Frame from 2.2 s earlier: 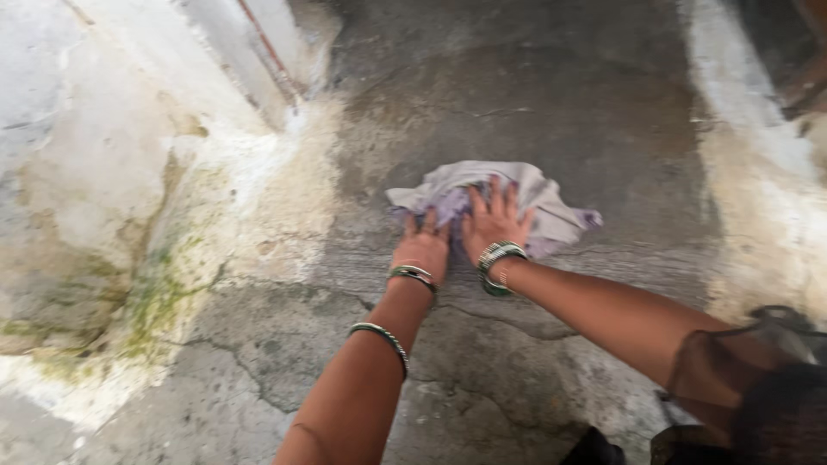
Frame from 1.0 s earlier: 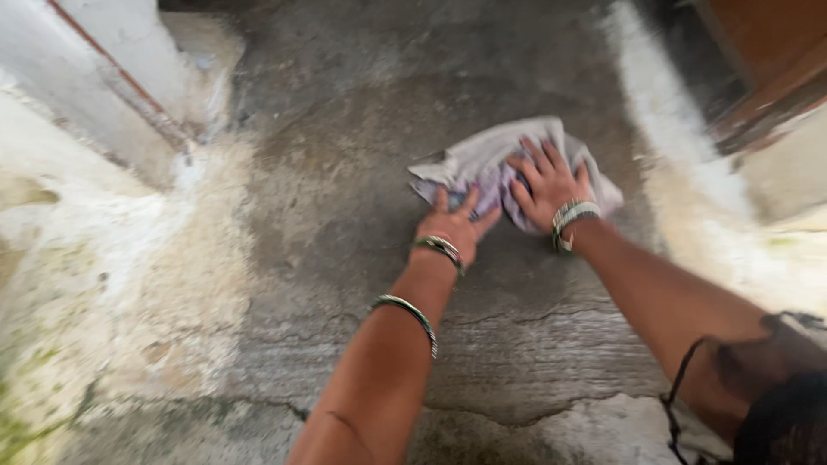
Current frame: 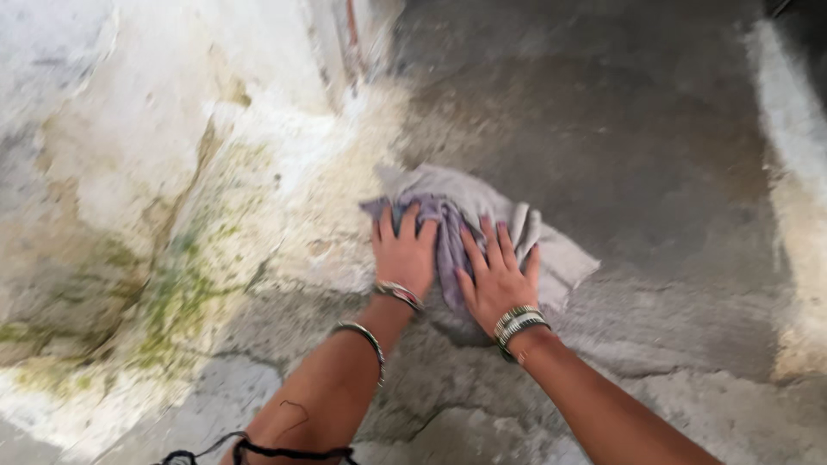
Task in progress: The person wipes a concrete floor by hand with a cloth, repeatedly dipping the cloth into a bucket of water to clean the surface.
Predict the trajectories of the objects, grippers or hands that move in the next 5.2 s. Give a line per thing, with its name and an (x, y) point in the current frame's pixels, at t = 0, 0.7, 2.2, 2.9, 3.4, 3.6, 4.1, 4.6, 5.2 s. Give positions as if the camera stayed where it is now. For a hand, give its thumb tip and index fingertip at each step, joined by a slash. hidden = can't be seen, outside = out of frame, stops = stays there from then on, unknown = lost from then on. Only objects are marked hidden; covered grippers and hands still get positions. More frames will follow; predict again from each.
grey and lavender cloth: (476, 239) (766, 356) (580, 369) (693, 393) (648, 335) (603, 305) (570, 246) (546, 168) (500, 84)
left hand: (428, 238)/(433, 219) (697, 348)/(721, 340) (509, 399)/(522, 372) (615, 420)/(647, 409) (545, 338)/(589, 344) (507, 314)/(548, 315) (521, 271)/(537, 247) (524, 212)/(502, 173) (519, 122)/(465, 99)
right hand: (462, 273)/(467, 231) (753, 421)/(781, 381) (538, 394)/(554, 347) (709, 432)/(727, 396) (625, 348)/(631, 315) (578, 335)/(583, 300) (575, 280)/(575, 243) (520, 182)/(529, 154) (481, 109)/(474, 88)

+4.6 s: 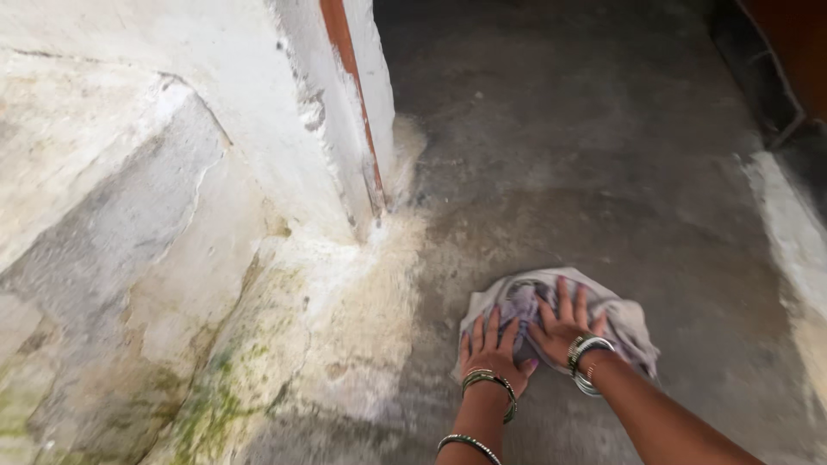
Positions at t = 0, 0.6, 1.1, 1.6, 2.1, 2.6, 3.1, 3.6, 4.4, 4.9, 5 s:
grey and lavender cloth: (553, 316) (509, 230) (565, 276) (649, 279) (542, 304) (515, 251) (500, 228) (486, 308) (673, 316) (525, 350) (522, 332)
left hand: (532, 364)/(511, 320) (527, 270)/(478, 244) (644, 351)/(574, 302) (633, 340)/(620, 313) (518, 399)/(520, 362) (500, 284)/(495, 260) (477, 264)/(473, 239) (485, 369)/(479, 339) (654, 382)/(655, 348) (505, 398)/(498, 373) (505, 378)/(494, 356)
right hand: (530, 325)/(538, 295) (492, 250)/(486, 228) (576, 293)/(555, 270) (631, 294)/(622, 269) (536, 338)/(518, 302) (518, 274)/(510, 244) (498, 251)/(495, 226) (510, 336)/(493, 313) (671, 314)/(662, 287) (559, 401)/(536, 367) (555, 374)/(532, 343)

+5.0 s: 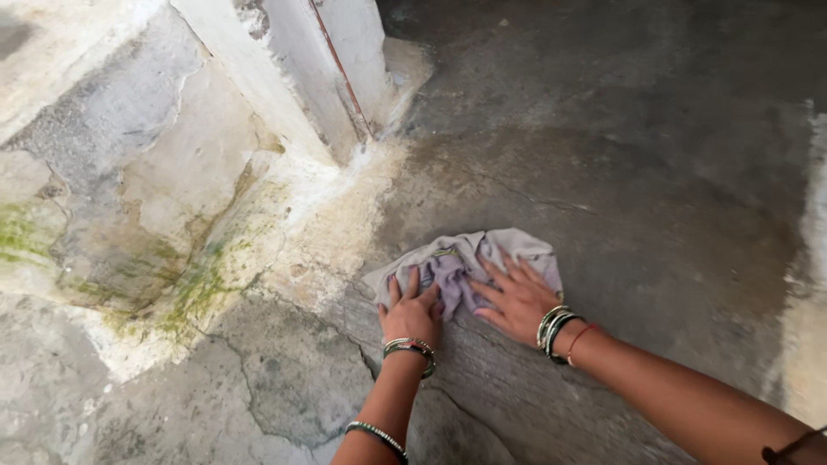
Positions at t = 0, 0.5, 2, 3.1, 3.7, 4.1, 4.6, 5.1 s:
grey and lavender cloth: (463, 269) (481, 166) (586, 260) (678, 359) (475, 304) (377, 304) (268, 400) (207, 339)
left hand: (435, 307)/(435, 286) (457, 189)/(459, 175) (519, 305)/(537, 285) (625, 417)/(630, 386) (466, 386)/(459, 362) (291, 376)/(275, 364) (251, 419)/(223, 387) (202, 362)/(195, 326)
right hand: (474, 312)/(468, 280) (469, 194)/(483, 169) (568, 269)/(604, 243) (655, 404)/(677, 350) (467, 364)/(466, 317) (393, 317)/(372, 311) (293, 437)/(259, 413) (221, 384)/(207, 347)

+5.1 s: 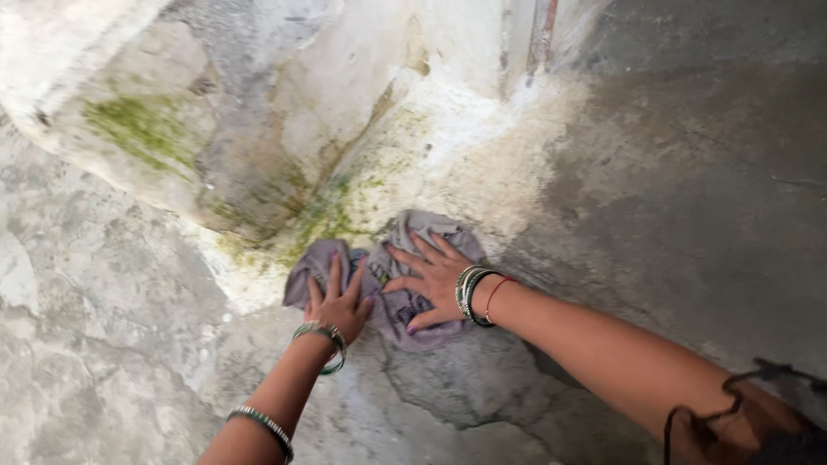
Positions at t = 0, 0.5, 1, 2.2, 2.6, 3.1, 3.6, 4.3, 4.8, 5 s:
grey and lavender cloth: (384, 278) (327, 290) (254, 353) outside (511, 457) outside outside outside (285, 379) (285, 395)
left hand: (374, 301)/(364, 260) (324, 327)/(317, 297) (249, 385)/(243, 347) outside (455, 440)/(479, 409) outside outside outside (235, 413)/(233, 386) (243, 438)/(239, 412)
right hand: (410, 330)/(388, 286) (330, 341)/(326, 305) (249, 390)/(260, 365) outside outside/(522, 460) outside outside outside (272, 427)/(272, 381) (275, 438)/(265, 389)

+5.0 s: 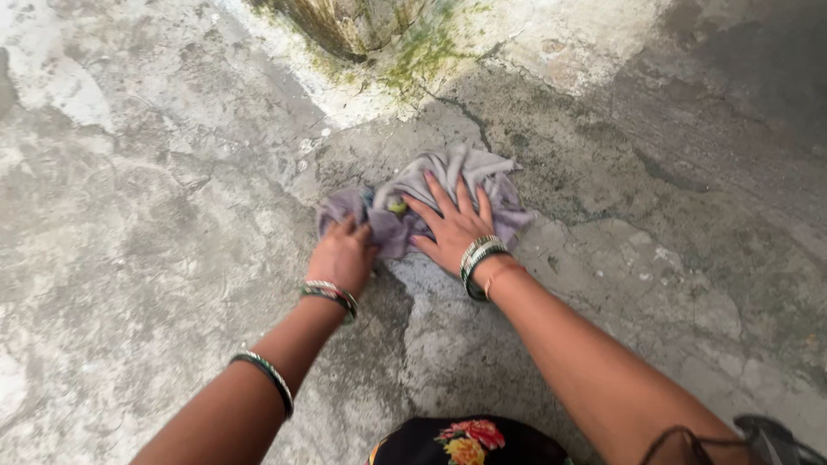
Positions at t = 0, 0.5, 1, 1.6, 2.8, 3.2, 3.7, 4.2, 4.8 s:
grey and lavender cloth: (421, 207) (472, 285) (482, 214) (564, 254) (553, 198) (579, 203) (805, 332) (591, 212) (562, 196)
left hand: (372, 249)/(367, 225) (449, 310)/(431, 258) (459, 227)/(442, 186) (525, 224)/(522, 200) (476, 198)/(487, 161) (515, 195)/(532, 158) (727, 310)/(732, 293) (525, 191)/(525, 171) (531, 195)/(525, 171)
right hand: (415, 243)/(405, 196) (467, 328)/(471, 283) (489, 239)/(500, 198) (525, 271)/(552, 239) (551, 229)/(556, 184) (615, 253)/(619, 208) (796, 387)/(823, 337) (589, 262)/(582, 224) (561, 245)/(560, 222)

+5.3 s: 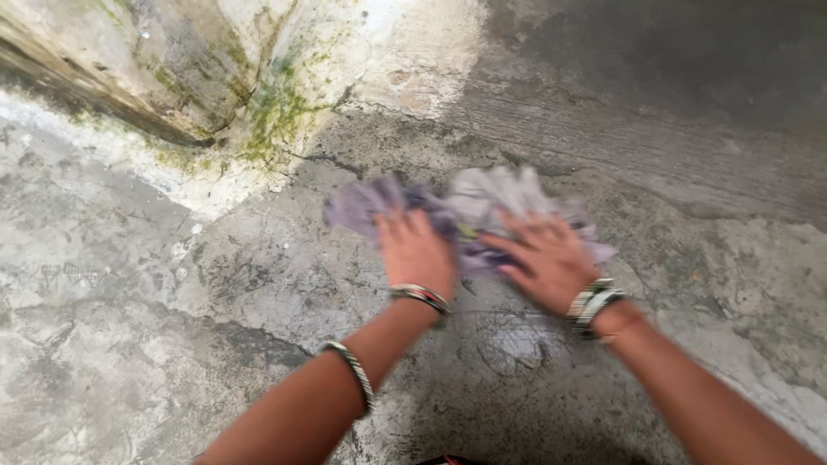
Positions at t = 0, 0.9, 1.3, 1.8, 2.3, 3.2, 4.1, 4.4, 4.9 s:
grey and lavender cloth: (463, 222) (595, 233) (739, 283) (751, 275) (559, 265) (528, 253) (752, 283) (770, 193) (726, 107)
left hand: (445, 241)/(415, 219) (571, 234)/(546, 186) (686, 329)/(698, 258) (673, 333)/(700, 290) (490, 286)/(489, 272) (435, 213)/(431, 194) (727, 296)/(690, 222) (774, 209)/(705, 163) (671, 98)/(654, 58)
right hand: (499, 270)/(485, 237) (629, 243)/(674, 211) (761, 287)/(820, 258) (768, 291)/(818, 259) (523, 293)/(563, 258) (487, 281)/(537, 237) (774, 303)/outside (798, 193)/outside (738, 104)/(821, 63)

